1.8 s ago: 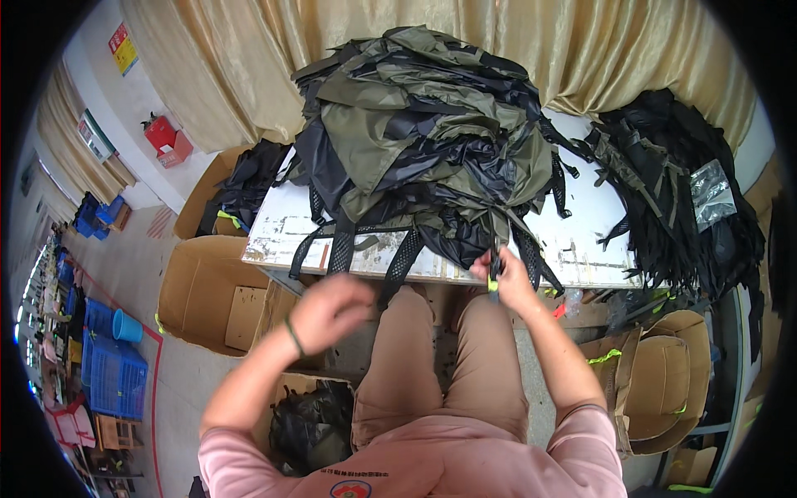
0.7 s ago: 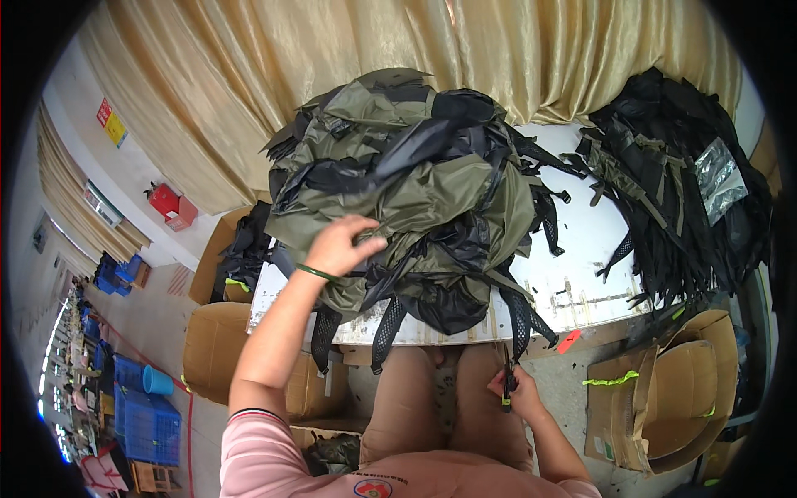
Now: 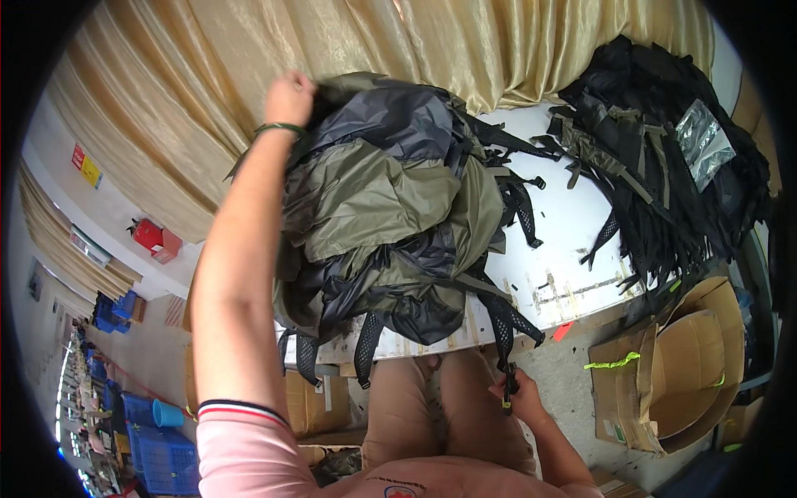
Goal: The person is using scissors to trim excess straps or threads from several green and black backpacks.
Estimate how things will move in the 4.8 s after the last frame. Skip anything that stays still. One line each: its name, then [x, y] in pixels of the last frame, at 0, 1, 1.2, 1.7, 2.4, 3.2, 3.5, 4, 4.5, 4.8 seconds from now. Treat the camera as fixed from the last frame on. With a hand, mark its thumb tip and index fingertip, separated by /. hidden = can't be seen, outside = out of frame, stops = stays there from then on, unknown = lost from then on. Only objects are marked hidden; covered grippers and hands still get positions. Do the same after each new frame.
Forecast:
scissors with gray and neon wrapped handles: [509, 383] [582, 202] [554, 273] hidden [588, 407] [514, 410] [529, 431] [456, 371] [518, 421] [532, 423]
green and black backpack: [367, 124] [345, 387] [414, 414] [595, 407] [486, 456] [416, 437] [433, 437] [428, 433] [427, 450] [436, 442]
green and black backpack: hidden hidden hidden [429, 390] [310, 125] hidden hidden hidden hidden hidden
left hand: [311, 81]/[307, 84] [146, 347]/[156, 327] [326, 402]/[331, 380] [405, 417]/[396, 395] [300, 188]/[285, 145] [332, 428]/[345, 422] [338, 427]/[330, 421] [404, 482]/[408, 472] [359, 484]/[368, 477] [394, 440]/[393, 431]
right hand: [493, 392]/[505, 385] [474, 202]/[528, 182] [487, 265]/[510, 263] [757, 373]/[751, 362] [515, 409]/[540, 400] [506, 418]/[515, 404] [523, 447]/[532, 429] [470, 377]/[463, 369] [524, 431]/[522, 422] [523, 449]/[526, 432]

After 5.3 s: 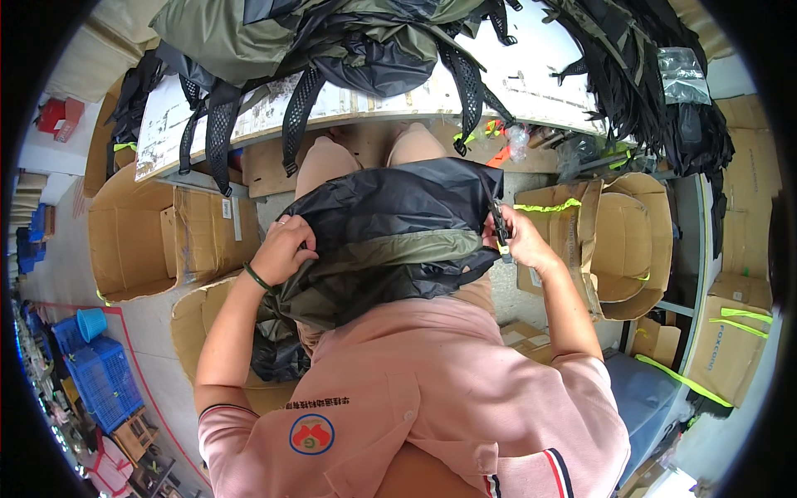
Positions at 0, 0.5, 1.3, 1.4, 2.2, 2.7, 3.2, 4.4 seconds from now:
scissors with gray and neon wrapped handles: [499, 227] [509, 189] [457, 176] [470, 166] [460, 217] [512, 208] [523, 199] [508, 179]
green and black backpack: [392, 243] [364, 241] [342, 257] [343, 250] [362, 219] [370, 215] [362, 226] [336, 268]
left hand: [313, 258]/[308, 246] [253, 237]/[244, 231] [308, 246]/[305, 232] [290, 232]/[286, 220] [318, 274]/[311, 242] [311, 278]/[298, 253] [322, 289]/[312, 275] [292, 362]/[298, 355]
right hand: [492, 243]/[488, 226] [489, 213]/[491, 190] [468, 187]/[464, 168] [475, 177]/[472, 159] [466, 231]/[461, 212] [502, 215]/[499, 204] [517, 212]/[515, 201] [492, 193]/[500, 184]

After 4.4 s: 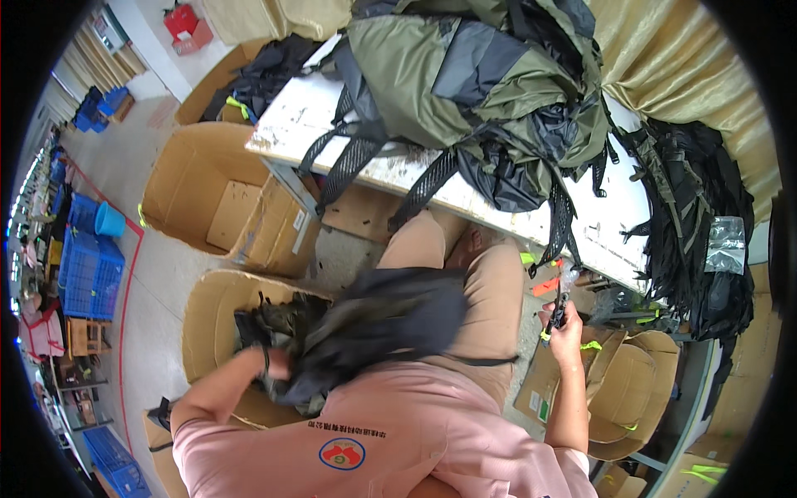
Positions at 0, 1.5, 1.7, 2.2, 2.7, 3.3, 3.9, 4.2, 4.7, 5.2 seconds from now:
scissors with gray and neon wrapped handles: [559, 309] [575, 308] [515, 302] [618, 319] [595, 326] [534, 324] [617, 338] [513, 303] [550, 291] [555, 310]
green and black backpack: [380, 324] [297, 369] stops
green and black backpack: [461, 62] [427, 308] [419, 312] [454, 309] [455, 319] [434, 327] [467, 324] [444, 319] [444, 323] [433, 308]
left hand: [300, 383]/[307, 380] [409, 381]/[419, 369] [422, 388]/[420, 369] [354, 321]/[347, 310] [369, 312]/[367, 301] [393, 304]/[389, 294] [385, 300]/[385, 289] [382, 303]/[386, 287] [396, 302]/[401, 289] [385, 247]/[384, 229]
right hand: [542, 315]/[551, 310] [555, 303]/[567, 294] [494, 310]/[508, 294] [591, 320]/[603, 317] [578, 327]/[588, 323] [521, 339]/[534, 326] [608, 341]/[615, 326] [520, 312]/[516, 292] [537, 308]/[544, 298] [535, 333]/[544, 324]

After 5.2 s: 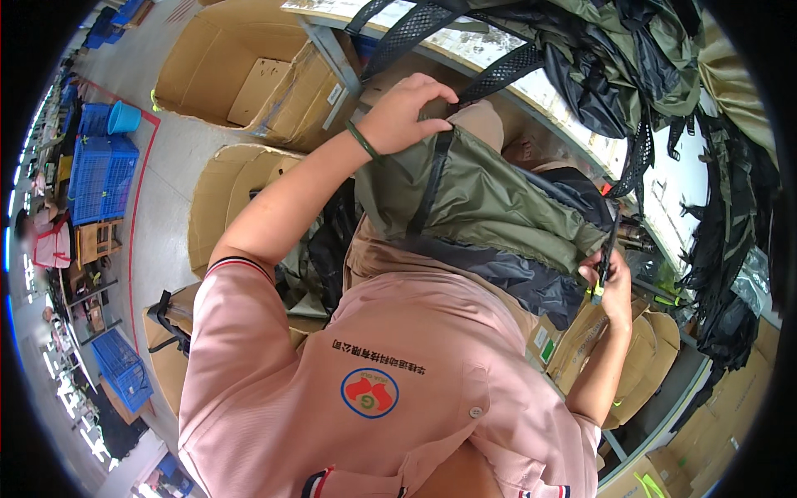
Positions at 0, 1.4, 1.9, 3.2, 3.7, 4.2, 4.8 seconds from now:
scissors with gray and neon wrapped handles: [606, 255] [501, 220] [500, 223] [514, 220] [587, 269] [564, 294] [573, 298]
green and black backpack: [479, 212] [448, 231] [449, 232] [451, 228] [500, 234] [527, 247] [515, 231]
left hand: [447, 128]/[450, 108] [435, 237]/[447, 224] [436, 240]/[448, 230] [433, 240]/[448, 226] [349, 220]/[361, 203] [484, 300]/[505, 270] [511, 295]/[516, 288]
right hand: [580, 272]/[592, 266] [515, 249]/[537, 214] [511, 254]/[536, 216] [521, 251]/[547, 220] [563, 280]/[575, 269] [543, 310]/[554, 297] [558, 323]/[583, 307]

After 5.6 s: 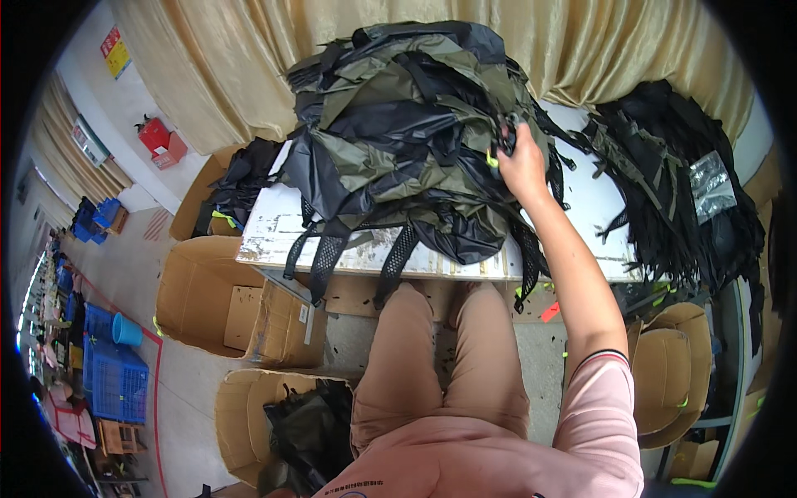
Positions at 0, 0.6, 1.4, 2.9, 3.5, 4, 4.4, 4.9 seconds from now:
scissors with gray and neon wrapped handles: [506, 137] [499, 209] [535, 342] [506, 349] [513, 334] [522, 348] [540, 373] [542, 380]
green and black backpack: [309, 436] [310, 409] stops
green and black backpack: [405, 143] [410, 149] [434, 359] stops
left hand: [319, 484]/[318, 483] [344, 138]/[328, 113] [387, 448]/[390, 441] [376, 399]/[377, 388] [372, 413]/[371, 398] [485, 387]/[483, 369] [498, 394]/[494, 387] [499, 394]/[495, 389]
right hand: [495, 151]/[512, 139] [492, 222]/[500, 210] [521, 348]/[535, 332] [506, 364]/[497, 343] [499, 362]/[504, 348] [498, 378]/[504, 361] [551, 393]/[570, 365] [564, 396]/[576, 369]

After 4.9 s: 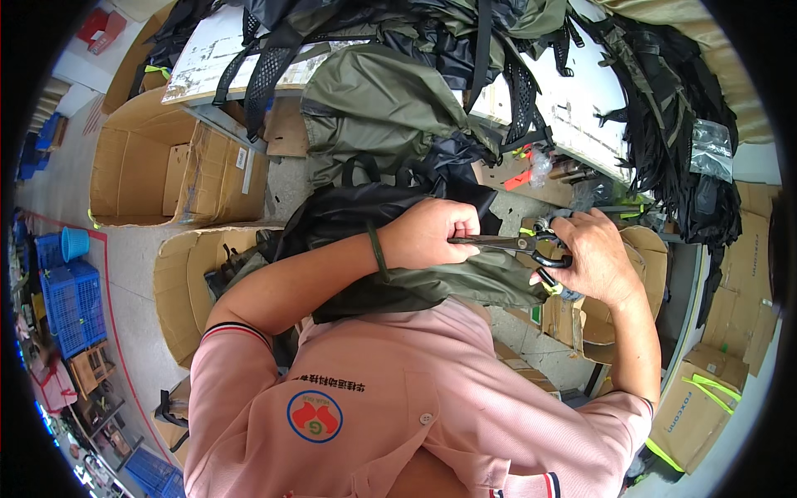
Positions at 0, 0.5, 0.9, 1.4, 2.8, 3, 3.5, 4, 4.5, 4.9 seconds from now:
scissors with gray and neon wrapped handles: [526, 245] [532, 243] [531, 216] [615, 214] [544, 221] [539, 209] [465, 191] [437, 191] [443, 195] [441, 197]
green and black backpack: [392, 193] [388, 194] [396, 205] [412, 196] [404, 196] [400, 198] [379, 202] [374, 206] stops
left hand: [474, 253]/[469, 245] [472, 254]/[467, 243] [420, 249]/[420, 226] [320, 198]/[319, 187] [373, 192]/[367, 171] [369, 199]/[371, 180] [367, 200]/[372, 182] [380, 209]/[385, 191] [382, 212]/[388, 196] [385, 215]/[392, 198]
right hand: [550, 272]/[569, 244] [536, 271]/[563, 247] [517, 240]/[523, 222] [588, 213]/[602, 211] [532, 232]/[541, 229] [528, 225]/[538, 221] [469, 226]/[504, 194] [442, 230]/[473, 188] [447, 236]/[479, 200] [445, 238]/[477, 204]

